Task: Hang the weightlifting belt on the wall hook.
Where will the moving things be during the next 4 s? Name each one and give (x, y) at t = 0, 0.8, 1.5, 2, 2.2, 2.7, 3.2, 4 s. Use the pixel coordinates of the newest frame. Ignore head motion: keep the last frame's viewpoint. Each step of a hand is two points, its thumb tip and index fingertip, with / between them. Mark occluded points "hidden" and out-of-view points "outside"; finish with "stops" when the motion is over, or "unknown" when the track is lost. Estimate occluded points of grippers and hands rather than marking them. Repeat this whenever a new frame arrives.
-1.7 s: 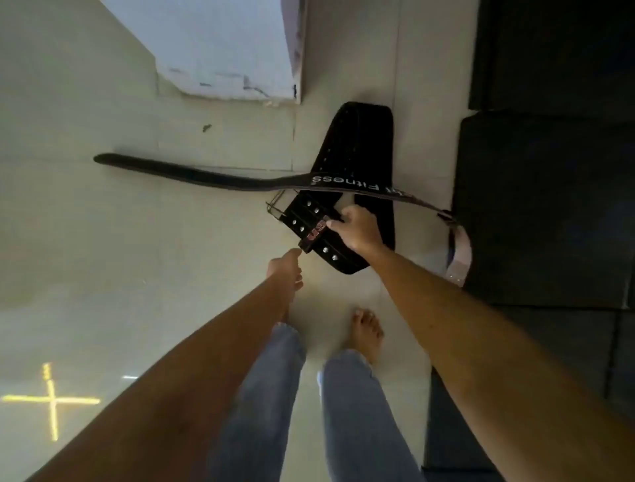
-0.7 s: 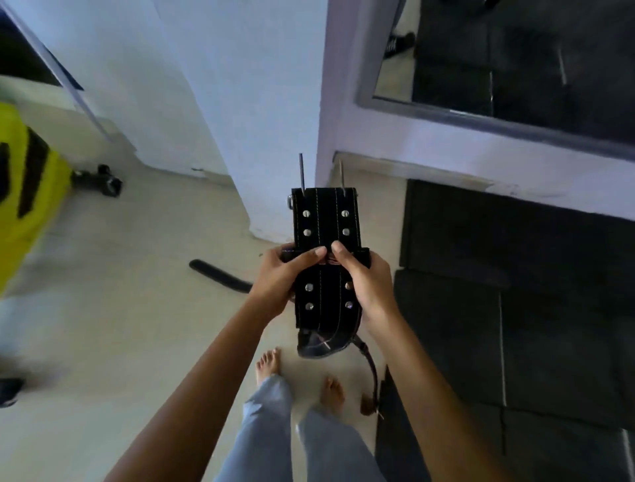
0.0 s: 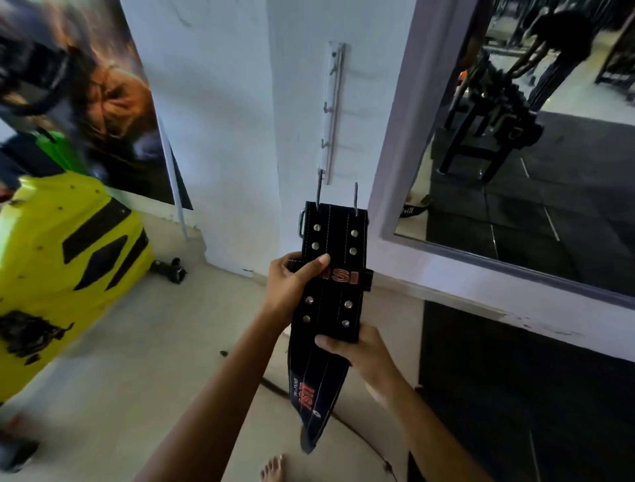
wide black USI weightlifting belt: (320, 333) (305, 317) (308, 324) (316, 309) (324, 316) (348, 358) (348, 311) outside
left hand: (327, 259)/(326, 264) (310, 240)/(308, 244) (309, 270)/(311, 263) (312, 217)/(312, 225) (332, 258)/(335, 248) (346, 249)/(349, 253) (339, 201)/(342, 226) outside
right hand: (319, 340)/(319, 322) (303, 327)/(307, 313) (324, 244)/(326, 240) (327, 258)/(331, 250) (344, 253)/(348, 248) (363, 279)/(364, 269) (373, 207)/(364, 216) outside

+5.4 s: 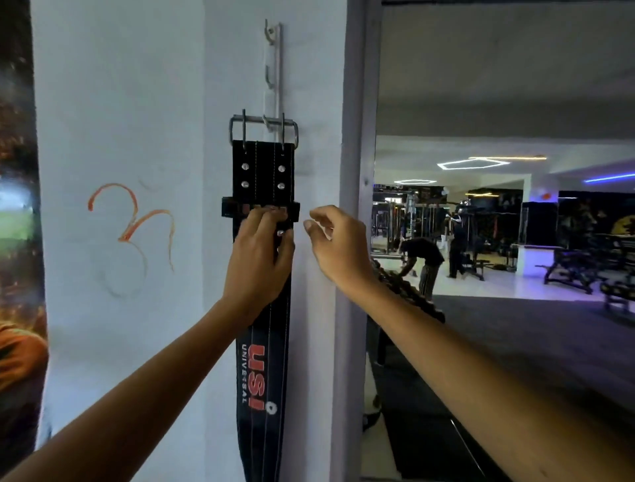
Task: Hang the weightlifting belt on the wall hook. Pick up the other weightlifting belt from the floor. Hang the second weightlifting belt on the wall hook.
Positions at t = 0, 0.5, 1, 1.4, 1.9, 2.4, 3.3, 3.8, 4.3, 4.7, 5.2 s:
wide black USI weightlifting belt: (264, 323) (267, 355) stops
left hand: (289, 229)/(285, 216) outside outside outside outside outside outside outside outside outside outside
right hand: (307, 222)/(310, 215) outside/(388, 478) outside outside outside outside outside outside outside outside outside

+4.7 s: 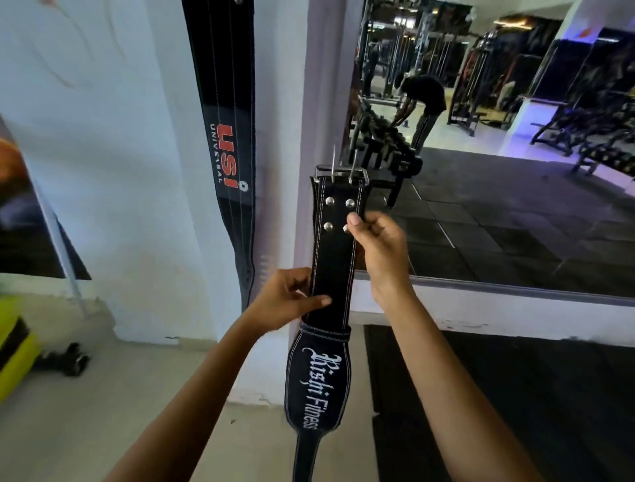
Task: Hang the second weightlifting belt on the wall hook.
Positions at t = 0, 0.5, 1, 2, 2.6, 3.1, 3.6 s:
black Rishi Fitness weightlifting belt: (321, 358) (311, 347) (293, 353) (243, 240) (243, 97) (262, 73) (265, 81)
left hand: (327, 299)/(324, 290) (295, 220)/(296, 224) (301, 314)/(288, 314) (194, 53)/(180, 19) outside outside outside
right hand: (351, 219)/(349, 220) (321, 240)/(318, 241) (315, 236)/(313, 235) (224, 61)/(237, 25) outside outside outside

